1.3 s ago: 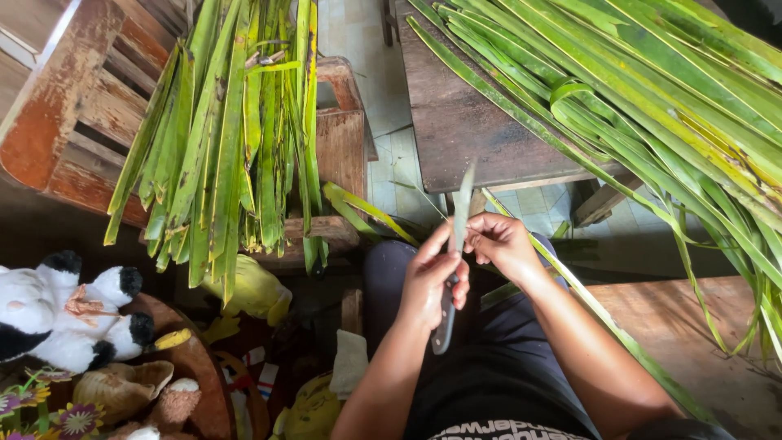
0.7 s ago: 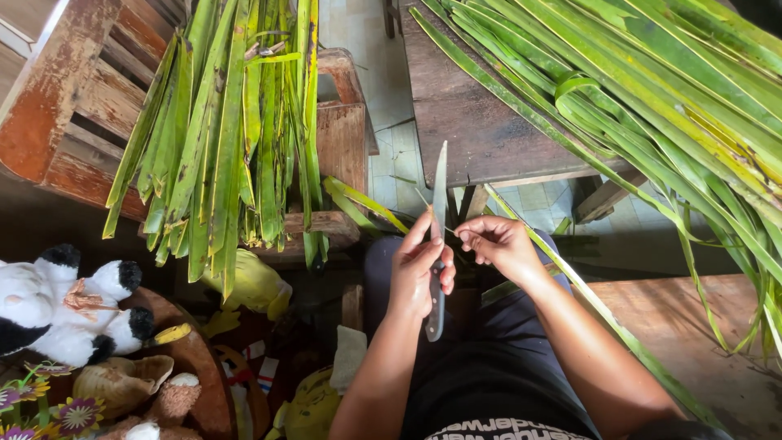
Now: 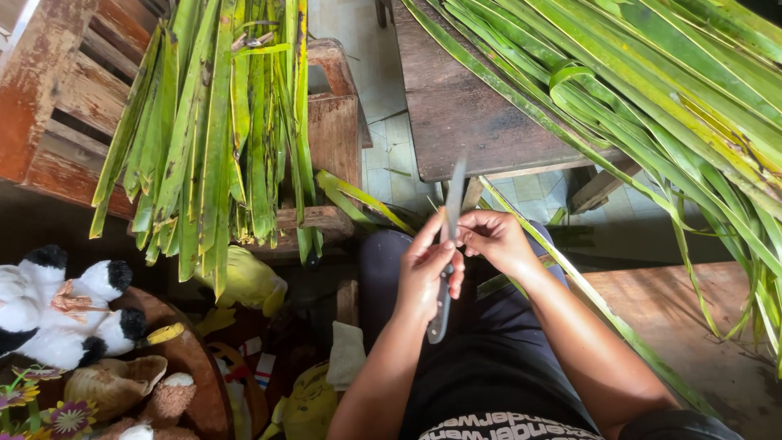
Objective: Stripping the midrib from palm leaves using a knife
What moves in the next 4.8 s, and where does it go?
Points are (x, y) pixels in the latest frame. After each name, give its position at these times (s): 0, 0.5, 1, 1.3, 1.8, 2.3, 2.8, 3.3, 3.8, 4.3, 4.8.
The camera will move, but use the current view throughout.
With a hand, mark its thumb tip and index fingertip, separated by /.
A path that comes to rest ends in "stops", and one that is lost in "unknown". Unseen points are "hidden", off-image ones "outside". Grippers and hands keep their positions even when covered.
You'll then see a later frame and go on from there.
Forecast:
black-handled kitchen knife: (447, 248) (429, 230) (434, 246) (439, 242) (442, 245) (445, 243) (435, 235) (433, 234) (412, 232) (438, 240) (428, 241)
thin palm leaf strip with midrib: (464, 233) (453, 232) (451, 228) (454, 226) (457, 220) stops
left hand: (451, 245)/(440, 211) (431, 231)/(420, 195) (437, 241)/(421, 205) (443, 241)/(435, 207) (446, 244)/(434, 207) (447, 245)/(438, 205) (439, 239)/(430, 202) (436, 236)/(425, 199) (413, 225)/(386, 190) (439, 240)/(430, 203) (428, 238)/(415, 202)
right hand: (457, 235)/(454, 230) (447, 234)/(443, 211) (454, 229)/(449, 229) (451, 230)/(449, 230) (454, 216)/(448, 215) (459, 217)/(453, 220) (460, 213)/(456, 219) (455, 218)/(452, 218) (456, 216)/(454, 217) (454, 223)/(448, 202) (456, 222)/(454, 225)

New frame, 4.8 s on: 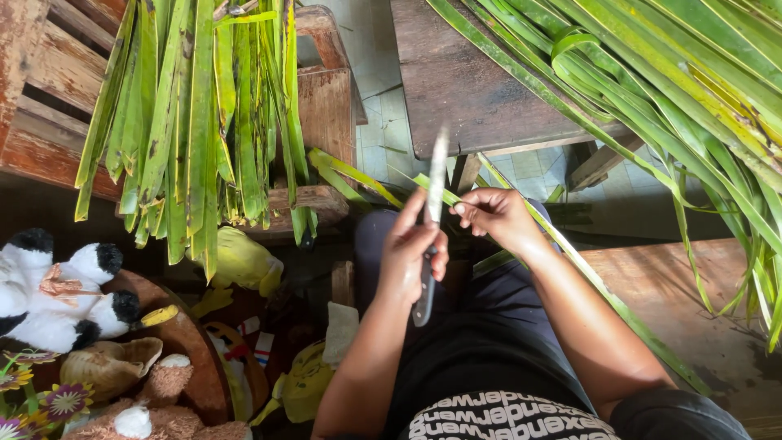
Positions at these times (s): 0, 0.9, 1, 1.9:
black-handled kitchen knife: (431, 227) (448, 230) (448, 231) (440, 224)
left hand: (432, 224)/(418, 188) (452, 228)/(447, 194) (452, 226)/(448, 192) (447, 215)/(440, 187)

